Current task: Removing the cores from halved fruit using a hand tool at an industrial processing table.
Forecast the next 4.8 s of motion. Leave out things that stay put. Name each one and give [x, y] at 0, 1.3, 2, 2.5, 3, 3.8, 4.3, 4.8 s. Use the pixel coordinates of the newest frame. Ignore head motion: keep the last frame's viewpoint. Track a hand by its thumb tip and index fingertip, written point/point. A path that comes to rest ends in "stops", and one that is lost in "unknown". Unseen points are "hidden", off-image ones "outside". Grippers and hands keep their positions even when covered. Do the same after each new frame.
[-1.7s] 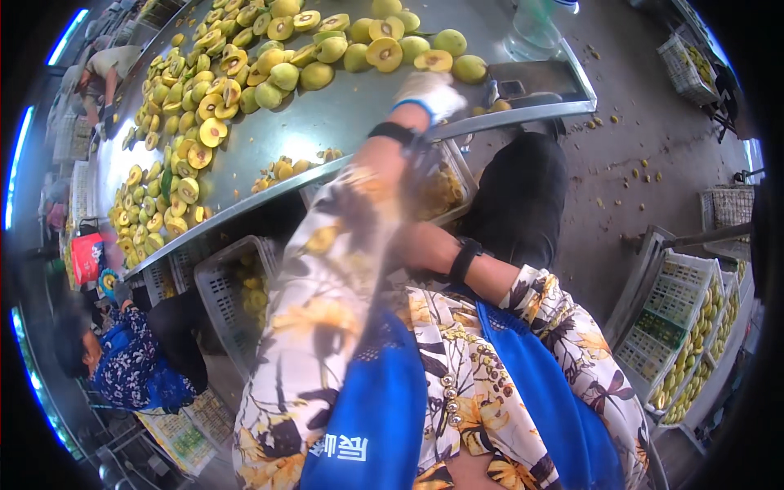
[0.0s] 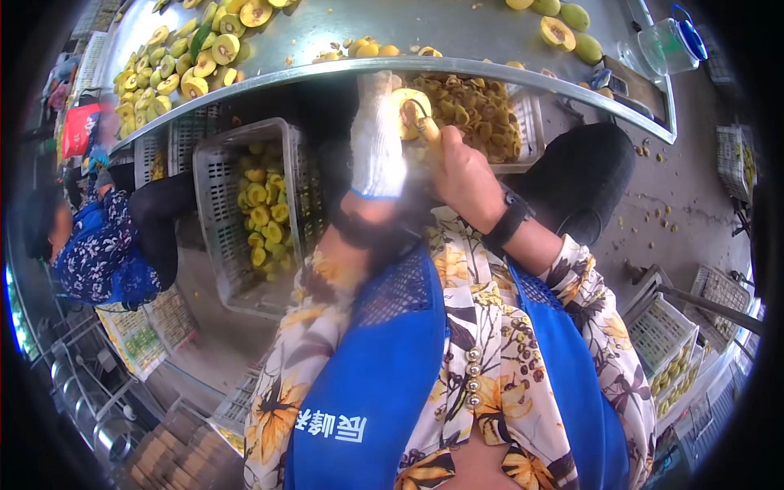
wooden-handled coring tool: [428, 127] [418, 154] [402, 156] [478, 172] [508, 81] [435, 126] [434, 144] [418, 168]
yellow peach half: [557, 34] [557, 34] [557, 34] [523, 52] [471, 82] [433, 99] [434, 112] hidden
left hand: [384, 88]/[408, 90] [411, 75]/[419, 94] [275, 58]/[265, 60] [550, 54]/[547, 40] [468, 95]/[462, 53] [404, 56]/[419, 66] [424, 55]/[443, 84] [269, 121]/[259, 130]
right hand: [433, 157]/[445, 145] [413, 184]/[410, 179] [411, 178]/[413, 165] [485, 192]/[492, 180] [488, 89]/[479, 89] [439, 160]/[453, 151] [434, 174]/[433, 170] [430, 188]/[420, 172]

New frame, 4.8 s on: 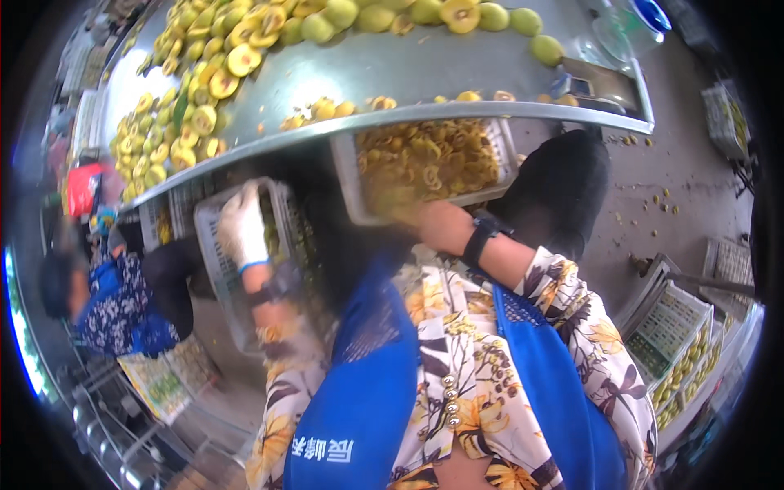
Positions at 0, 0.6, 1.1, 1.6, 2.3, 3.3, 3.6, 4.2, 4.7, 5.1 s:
wooden-handled coring tool: [398, 208] [423, 185] [453, 157] [444, 120] [405, 158] [401, 178] [407, 182] [406, 172] [399, 187] [377, 192]
yellow peach half: [546, 50] [479, 56] [408, 71] [416, 129] [392, 140] [394, 150] [402, 150] [396, 142] [396, 156] [338, 150]
left hand: [253, 185]/[246, 192] [555, 57]/[555, 57] [391, 35]/[421, 53] [400, 114]/[415, 118] [354, 117]/[374, 110] [376, 110]/[390, 121] [388, 111]/[404, 124] [378, 104]/[400, 112] [386, 112]/[399, 131] [309, 124]/[331, 125]
right hand: [412, 226]/[400, 212] [449, 218]/[451, 212] [451, 175]/[462, 161] [430, 141]/[434, 125] [408, 188]/[422, 176] [391, 200]/[400, 203] [394, 200]/[403, 211] [402, 202]/[396, 202] [392, 217]/[392, 213] [371, 224]/[367, 219]

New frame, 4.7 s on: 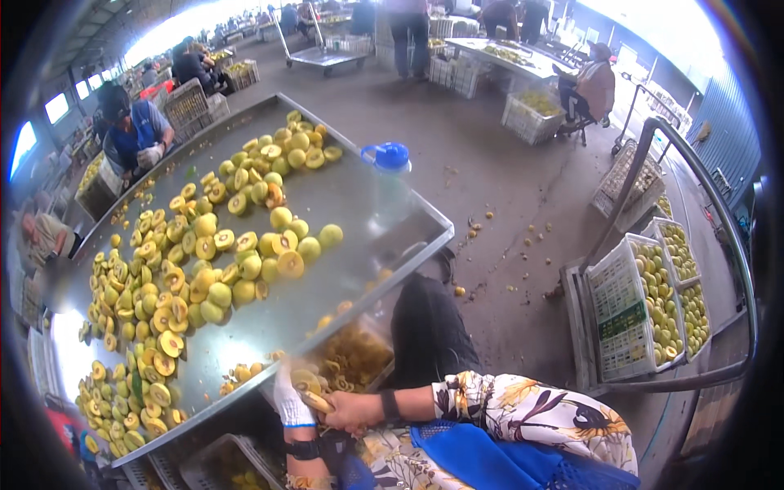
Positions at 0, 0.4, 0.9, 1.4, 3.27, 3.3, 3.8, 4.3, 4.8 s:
wooden-handled coring tool: [317, 402] [303, 411] [314, 396] [318, 300] [275, 263] [277, 274] [290, 171] [273, 190] [270, 256]
yellow peach half: [304, 383] [266, 396] hidden hidden hidden hidden hidden hidden hidden
bunch of peach halves: hidden hidden [262, 265] [262, 265] [276, 304] [277, 311] [293, 334] stops
bunch of peach halves: hidden hidden hidden hidden hidden hidden [258, 212] [264, 226] [260, 291]
left hand: [281, 358]/[296, 366] [238, 385]/[252, 381] [207, 485]/outside [191, 418]/[190, 417] [247, 315]/[243, 303] [255, 327]/[255, 312] [232, 226]/[217, 220] [265, 226]/[255, 218] [250, 301]/[250, 296]
right hand: [325, 422]/[324, 420] [312, 432]/[308, 431] [324, 412]/[327, 397] [326, 313]/[329, 307] [287, 270]/[275, 261] [287, 282]/[275, 275] [285, 184]/[293, 173] [269, 205]/[272, 195] [273, 269]/[267, 254]

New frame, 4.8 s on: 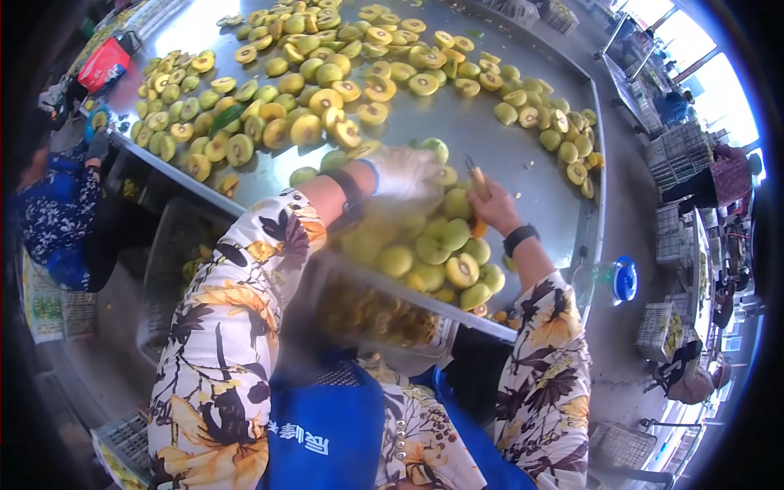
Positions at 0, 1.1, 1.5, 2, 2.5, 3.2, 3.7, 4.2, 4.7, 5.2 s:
wooden-handled coring tool: [479, 181] [365, 138] [432, 122] [422, 261] [389, 304] [388, 307] [394, 311] [440, 293] [382, 303] [380, 311]
bunch of peach halves: [443, 196] [397, 196] [397, 196] hidden hidden hidden hidden hidden hidden hidden
yellow peach half: hidden [348, 103] [343, 127] [383, 249] [374, 278] [378, 277] [376, 275] [407, 286] [371, 275] [381, 287]
left hand: [429, 192]/[431, 186] [338, 164]/[346, 151] [337, 122]/[337, 110] [384, 268]/[371, 230] [368, 261]/[381, 252] [394, 250]/[394, 270] [375, 243]/[392, 262] [393, 278]/[399, 259] [366, 265]/[371, 248] [372, 263]/[388, 269]
right hand: [469, 194]/[477, 176] [358, 154]/[366, 140] [414, 143]/[429, 125] [386, 265]/[388, 254] [379, 328]/[395, 317] [381, 330]/[389, 325] [372, 332]/[376, 324] [410, 298]/[407, 296] [371, 326]/[386, 320] [370, 337]/[381, 331]

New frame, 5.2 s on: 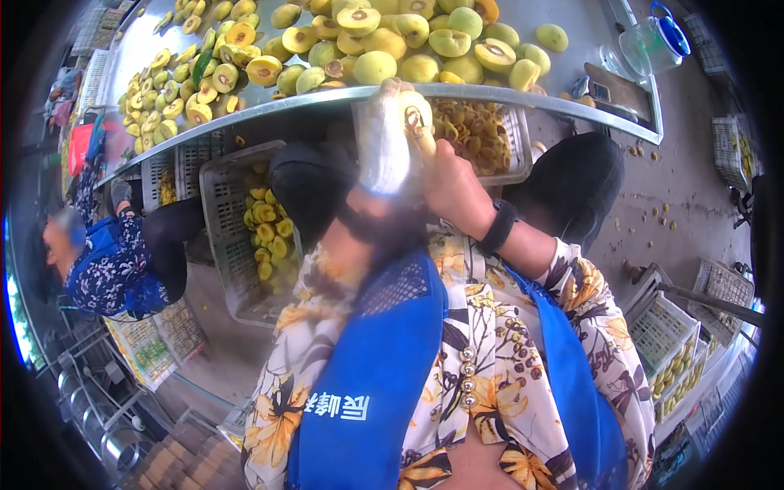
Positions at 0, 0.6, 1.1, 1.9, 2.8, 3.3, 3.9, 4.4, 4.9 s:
wooden-handled coring tool: [424, 140] [427, 142] [419, 134] [421, 125] [414, 144] [415, 154] [407, 159] [408, 164] [423, 161]
yellow peach half: [414, 115] [422, 109] [400, 115] [380, 109] [401, 125] [412, 123] [401, 133] [404, 133] [243, 174]
left hand: [386, 88]/[409, 90] [410, 88]/[424, 94] [384, 72]/[410, 88] [333, 79]/[368, 73] [399, 74]/[414, 100] [401, 87]/[411, 101] [388, 88]/[404, 104] [383, 91]/[402, 107] [239, 132]/[234, 145]
right hand: [425, 171]/[436, 161] [418, 173]/[420, 163] [430, 160]/[433, 143] [402, 138]/[416, 141] [421, 174]/[425, 167] [409, 185]/[409, 183] [399, 180]/[405, 178] [406, 202]/[402, 197] [425, 176]/[433, 170]

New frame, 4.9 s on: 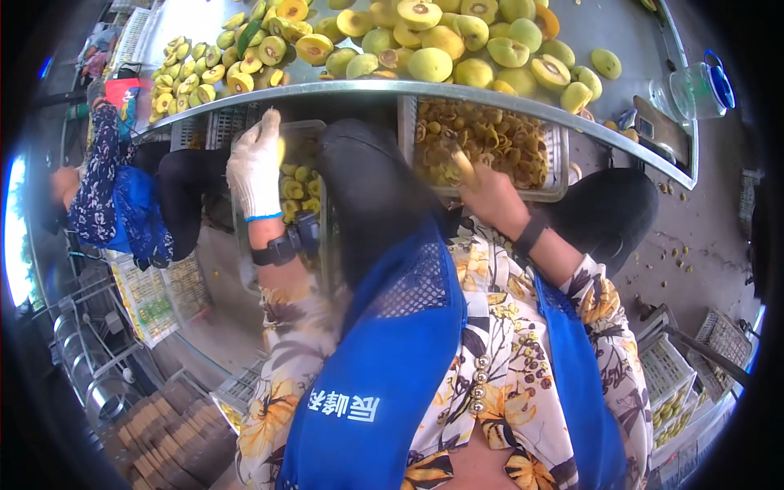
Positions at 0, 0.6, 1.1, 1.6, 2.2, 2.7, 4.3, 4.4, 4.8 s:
wooden-handled coring tool: [462, 164] [455, 158] [468, 82] [458, 120] [458, 150] [453, 166] [448, 140] stops
yellow peach half: [361, 66] [346, 55] [439, 93] [444, 96] [453, 115] [293, 130] hidden hidden hidden
yellow peach half: [341, 62] [341, 62] [341, 62] [341, 62] [341, 62] [341, 62] [425, 113] [433, 112] [445, 110]
left hand: [281, 107]/[273, 119] [362, 49]/[361, 44] [423, 66]/[432, 61] [416, 62]/[441, 66] [438, 65]/[455, 91] [270, 94]/[286, 95] [429, 73]/[444, 89] [419, 65]/[438, 76] [435, 65]/[448, 87]
right hand: [462, 180]/[470, 175] [449, 180]/[456, 166] [440, 102]/[458, 84] [457, 150]/[472, 140] [447, 178]/[446, 173] [455, 182]/[452, 173] [446, 170]/[447, 155] [434, 165]/[437, 157] [431, 178]/[436, 179]

